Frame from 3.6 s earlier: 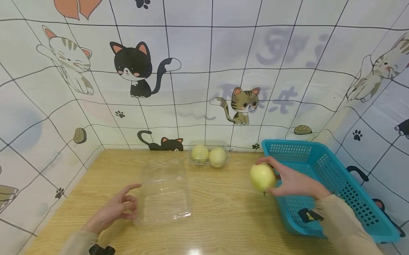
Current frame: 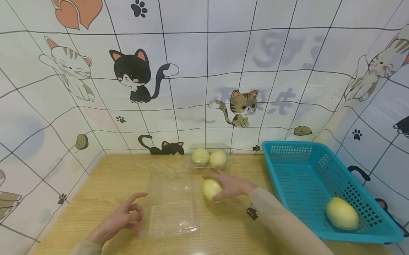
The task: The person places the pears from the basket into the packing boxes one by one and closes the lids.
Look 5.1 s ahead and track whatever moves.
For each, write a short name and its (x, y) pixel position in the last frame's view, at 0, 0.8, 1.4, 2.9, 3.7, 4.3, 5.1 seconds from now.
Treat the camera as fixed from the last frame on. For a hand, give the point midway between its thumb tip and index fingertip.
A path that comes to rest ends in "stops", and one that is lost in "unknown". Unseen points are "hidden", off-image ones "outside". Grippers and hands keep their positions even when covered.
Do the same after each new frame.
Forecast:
yellow pear: (213, 188) (221, 189) (224, 191) (210, 211) (203, 222) stops
clear plastic clamshell box: (171, 205) (178, 213) (194, 213) (211, 204) (214, 202) stops
left hand: (147, 204) (155, 212) (173, 208) (190, 206) (193, 206) stops
right hand: (210, 189) (219, 188) (221, 190) (206, 210) (198, 220) (200, 217) (208, 211)

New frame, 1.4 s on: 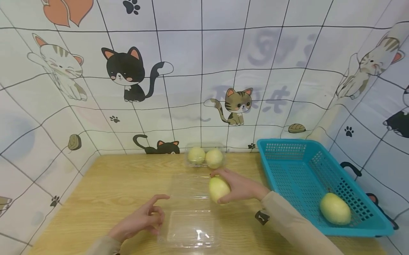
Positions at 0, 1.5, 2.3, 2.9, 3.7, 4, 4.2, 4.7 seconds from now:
yellow pear: (220, 190) (207, 209) (200, 221) stops
clear plastic clamshell box: (190, 212) (207, 203) (210, 201) stops
left hand: (169, 208) (186, 205) stops
right hand: (217, 189) (203, 209) (195, 219) (196, 216) (205, 210) (213, 201) (221, 194) (243, 182)

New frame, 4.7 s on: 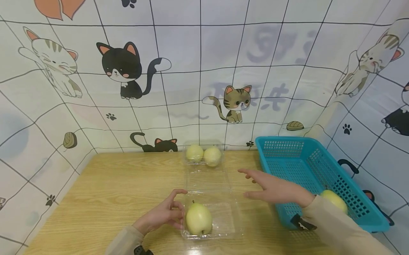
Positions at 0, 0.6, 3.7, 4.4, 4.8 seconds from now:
yellow pear: (334, 203) (334, 203) hidden (305, 188) (303, 185)
right hand: (243, 181) (270, 179) unknown

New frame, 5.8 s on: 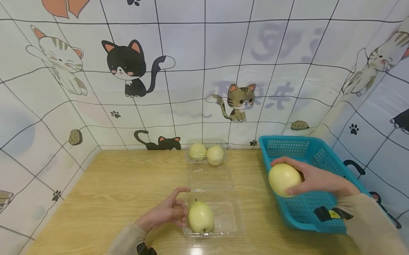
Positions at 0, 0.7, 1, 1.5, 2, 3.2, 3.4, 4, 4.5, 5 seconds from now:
yellow pear: (285, 180) (263, 186) (250, 193) (232, 205) (225, 213) stops
left hand: (191, 201) (191, 201) (191, 200) (191, 201) (191, 201) (186, 189) (189, 186) (191, 185) (189, 185) (187, 178)
right hand: (280, 178) (258, 183) (245, 190) (228, 206) (222, 217) (232, 189) (233, 185) (235, 184) (235, 182) (237, 178)

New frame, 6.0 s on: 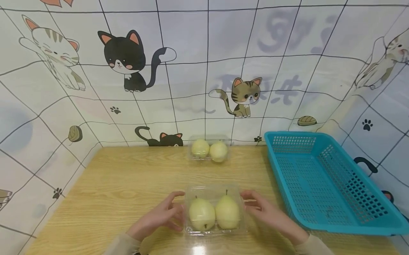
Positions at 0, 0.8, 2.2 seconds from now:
yellow pear: (202, 215) (203, 212) (204, 192)
yellow pear: (228, 212) (228, 210) (227, 191)
clear plastic clamshell box: (215, 210) (215, 209) (215, 191)
left hand: (187, 200) (190, 204) (193, 193)
right hand: (244, 201) (246, 209) (243, 191)

